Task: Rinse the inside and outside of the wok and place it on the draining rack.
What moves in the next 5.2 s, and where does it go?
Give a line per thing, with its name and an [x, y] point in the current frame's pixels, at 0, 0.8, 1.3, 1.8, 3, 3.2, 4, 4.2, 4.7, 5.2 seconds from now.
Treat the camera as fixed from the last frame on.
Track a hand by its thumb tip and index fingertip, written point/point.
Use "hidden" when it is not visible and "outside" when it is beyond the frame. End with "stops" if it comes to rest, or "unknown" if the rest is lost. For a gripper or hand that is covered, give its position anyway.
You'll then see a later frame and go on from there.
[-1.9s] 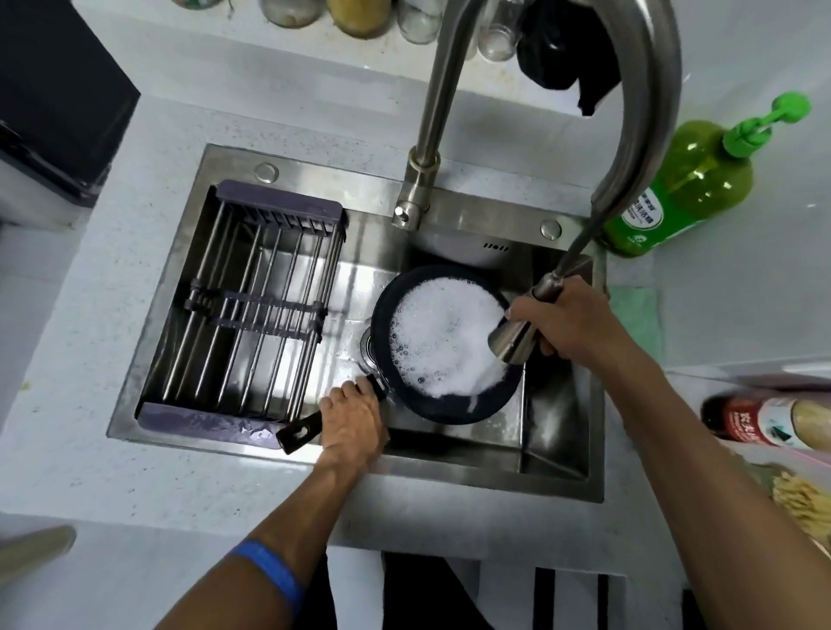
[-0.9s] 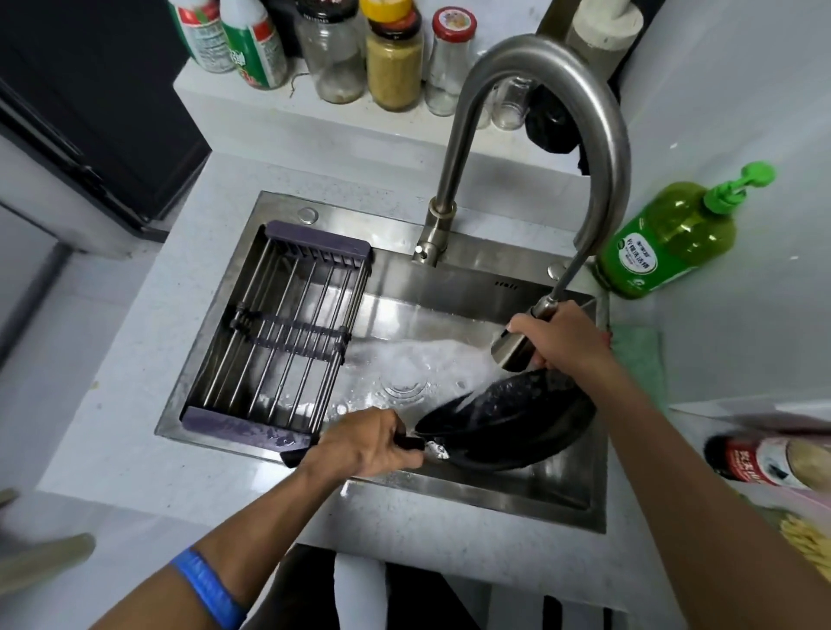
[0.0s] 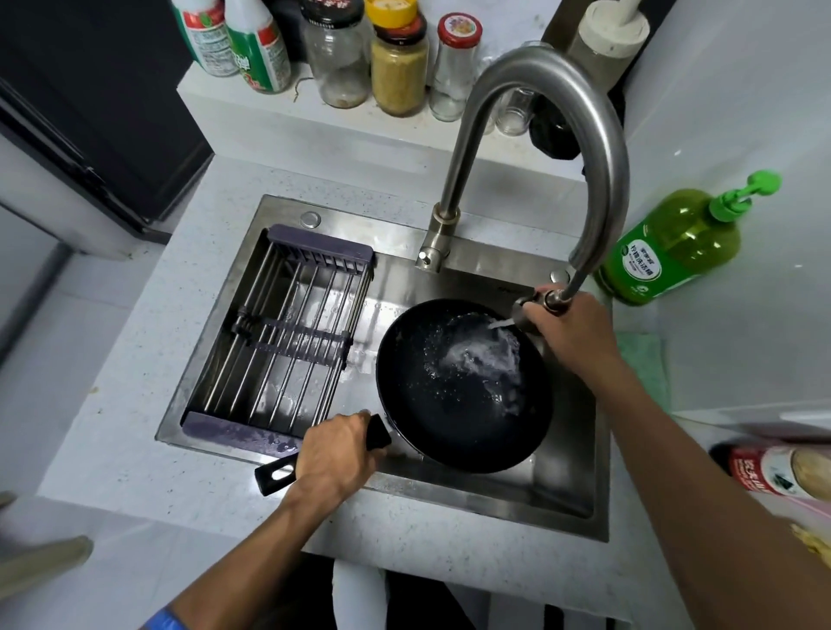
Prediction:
black wok with handle: [464, 386] [458, 383] [478, 386] [460, 377] [489, 381] [480, 375] [476, 394] [483, 400] [476, 386] [476, 395]
steel pull-out faucet spray head: [535, 309] [524, 365] [525, 308] [515, 308] [526, 300] [554, 302] stops
left hand: [386, 444]/[367, 424] [394, 442]/[365, 436] [412, 420]/[375, 445] [407, 461]/[385, 466] [369, 434]/[373, 417] [359, 433]/[367, 417] [394, 440]/[363, 433] [375, 432]/[353, 419] [366, 422]/[344, 405] [362, 427]/[345, 407]
right hand: [526, 305]/[531, 316] [507, 350]/[527, 375] [521, 286]/[531, 316] [511, 283]/[519, 310] [509, 303]/[519, 311] [542, 382]/[575, 350] [481, 411]/[494, 365] [448, 376]/[466, 345] [430, 373]/[439, 335] [443, 339]/[477, 312]

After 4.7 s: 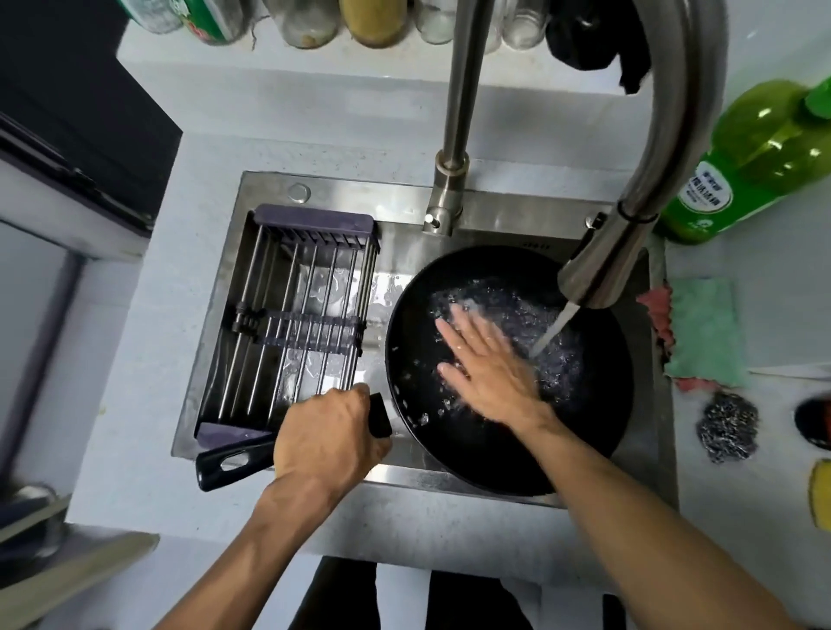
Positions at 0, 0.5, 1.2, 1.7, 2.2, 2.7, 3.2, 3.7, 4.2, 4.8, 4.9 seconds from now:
black wok with handle: [509, 370] [510, 380] [482, 368] [482, 369] [486, 369] [456, 356] [457, 354] [451, 354] [453, 353] [480, 349] [485, 343]
steel pull-out faucet spray head: [605, 258] [605, 258] [605, 258] [605, 258] [605, 258] [605, 258] [581, 257] [475, 329] [540, 282] [575, 298] [563, 286]
left hand: [384, 425]/[358, 408] [381, 431]/[359, 410] [371, 433]/[348, 421] [369, 430]/[346, 417] [386, 438]/[363, 430] [409, 429]/[382, 419] [401, 423]/[381, 400] [398, 425]/[382, 405] [389, 421]/[376, 390] [433, 408]/[389, 424] [436, 410]/[392, 430]
right hand: [454, 354]/[460, 309] [464, 314]/[501, 277] [432, 355]/[436, 315] [447, 315]/[483, 285] [409, 367]/[415, 324] [583, 328]/[596, 299] [540, 256]/[565, 269] [445, 344]/[458, 350] [518, 296]/[531, 306] [538, 302]/[551, 320] [529, 289]/[540, 311]

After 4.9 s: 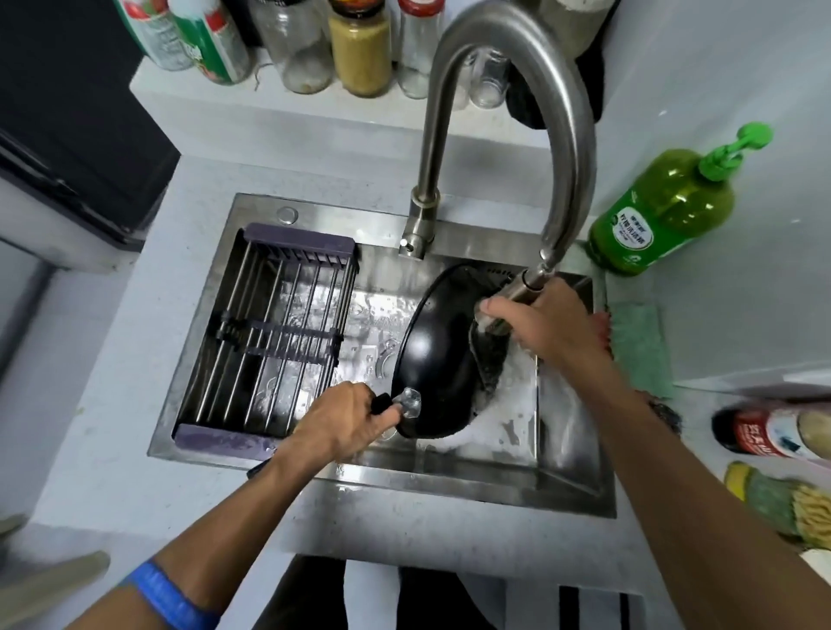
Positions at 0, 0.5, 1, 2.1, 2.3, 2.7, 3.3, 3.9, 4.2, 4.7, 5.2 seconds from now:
black wok with handle: [449, 351] [442, 356] [429, 348] [295, 287] [234, 286] [171, 266] [149, 247] [203, 315] [221, 313] [221, 333] [216, 331]
steel pull-out faucet spray head: [510, 300] [510, 307] [489, 297] [464, 296] [466, 300] [380, 283] [320, 245] [329, 277] [362, 295] [369, 297] [385, 268]
left hand: [404, 410]/[364, 427] [370, 437]/[369, 410] [371, 434]/[380, 422] [235, 477]/[206, 496] [201, 477]/[159, 505] [151, 438]/[122, 454] [129, 403]/[107, 415] [172, 466]/[142, 481] [205, 449]/[197, 454] [221, 436]/[191, 442] [321, 445]/[338, 426]
right hand: [483, 302]/[492, 321] [479, 311]/[491, 326] [464, 300]/[470, 313] [436, 302]/[439, 316] [433, 309]/[434, 316] [340, 294]/[351, 299] [267, 255]/[280, 267] [295, 285]/[294, 292] [323, 302]/[330, 307] [329, 306]/[345, 308] [350, 277]/[357, 280]

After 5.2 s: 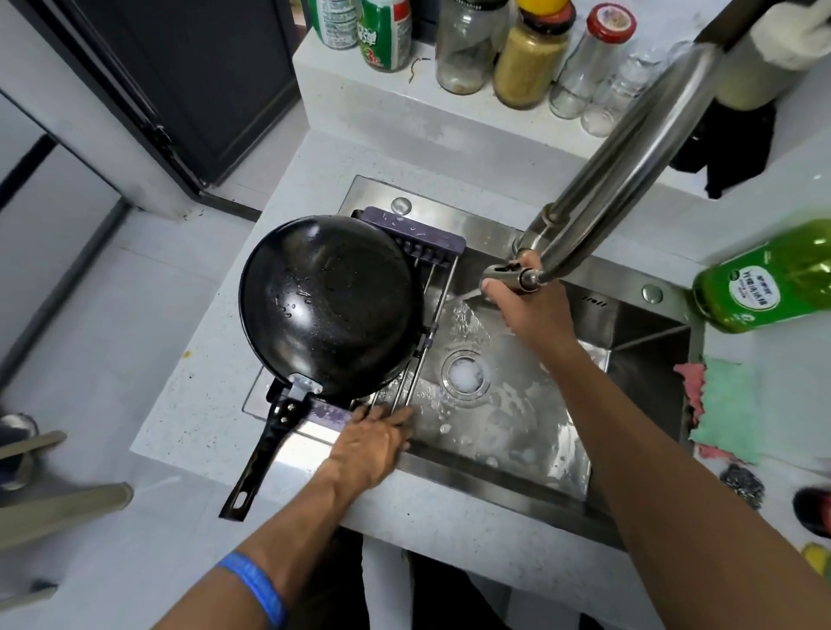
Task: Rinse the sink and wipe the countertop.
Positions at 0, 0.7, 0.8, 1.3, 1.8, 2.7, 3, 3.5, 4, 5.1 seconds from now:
steel pull-out faucet spray head: [509, 279] [627, 314] [647, 314] [678, 353] [669, 329] [662, 391] [640, 391] [549, 378] [550, 351] [551, 346]
left hand: [407, 437]/[420, 421] [405, 435]/[428, 406] [406, 434]/[429, 409] [418, 443]/[432, 426] [398, 443]/[418, 436] [409, 439]/[420, 433] [408, 443]/[420, 434] [390, 434]/[394, 420] stops
right hand: [489, 283]/[496, 288] [605, 315]/[615, 323] [628, 316]/[639, 316] [655, 353]/[669, 354] [649, 334]/[659, 334] [635, 384]/[644, 402] [610, 390]/[615, 405] [525, 378]/[529, 388] [528, 349]/[534, 358] [527, 346]/[541, 353]

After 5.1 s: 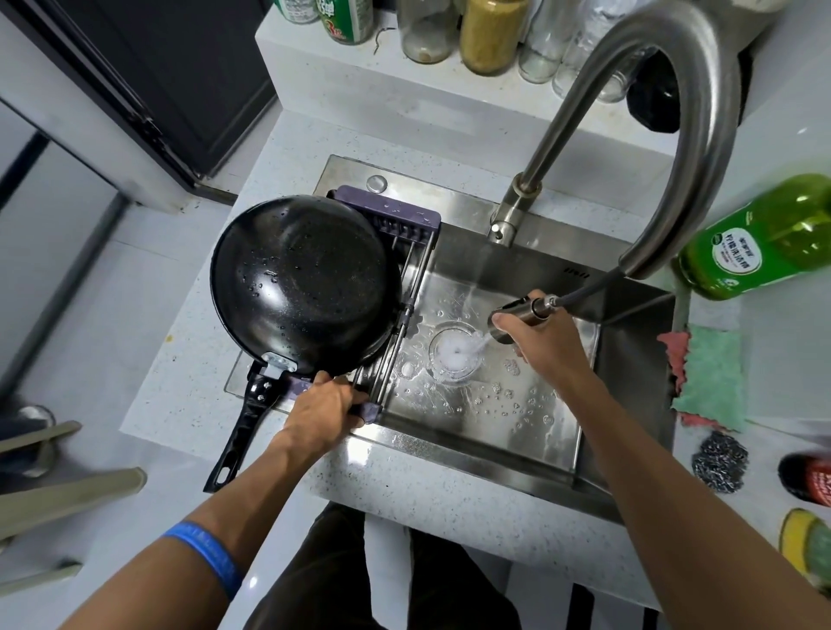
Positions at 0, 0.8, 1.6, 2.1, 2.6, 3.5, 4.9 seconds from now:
steel pull-out faucet spray head: [518, 317] [523, 317] [577, 278] [623, 302] [611, 337] [497, 311] [462, 237]
right hand: [495, 318]/[508, 324] [497, 319]/[511, 327] [561, 280]/[579, 292] [607, 306]/[623, 287] [582, 332]/[601, 349] [472, 306]/[477, 315] [442, 237]/[451, 240]

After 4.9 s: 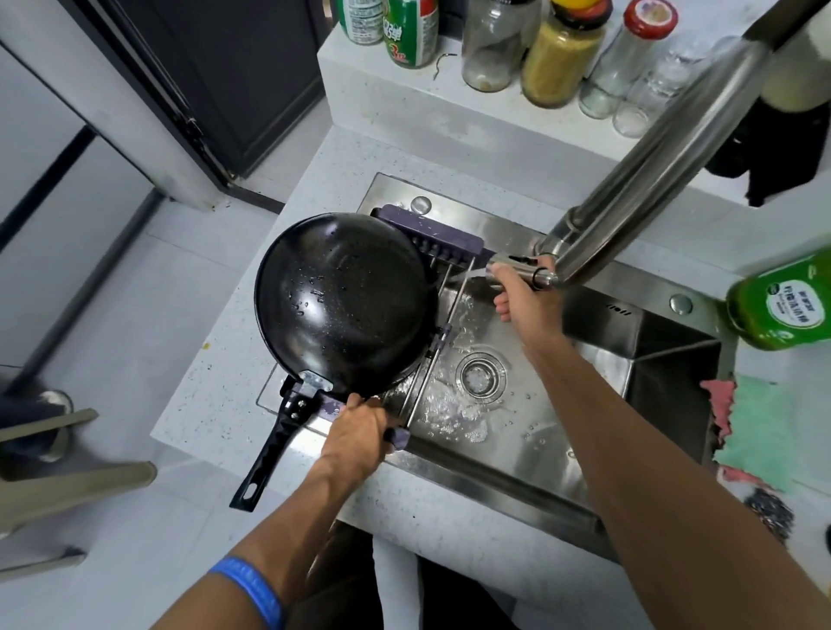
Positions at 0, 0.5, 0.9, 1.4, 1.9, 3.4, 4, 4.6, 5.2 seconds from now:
steel pull-out faucet spray head: [515, 271] [626, 328] [681, 346] [646, 384] [624, 395] [567, 354] [583, 369] [559, 389] [523, 381]
right hand: [494, 270]/[503, 274] [603, 325]/[612, 337] [661, 351]/[676, 351] [619, 384]/[640, 398] [586, 392]/[602, 407] [548, 356]/[549, 366] [557, 366]/[562, 381] [534, 389]/[544, 398] [501, 382]/[502, 385]

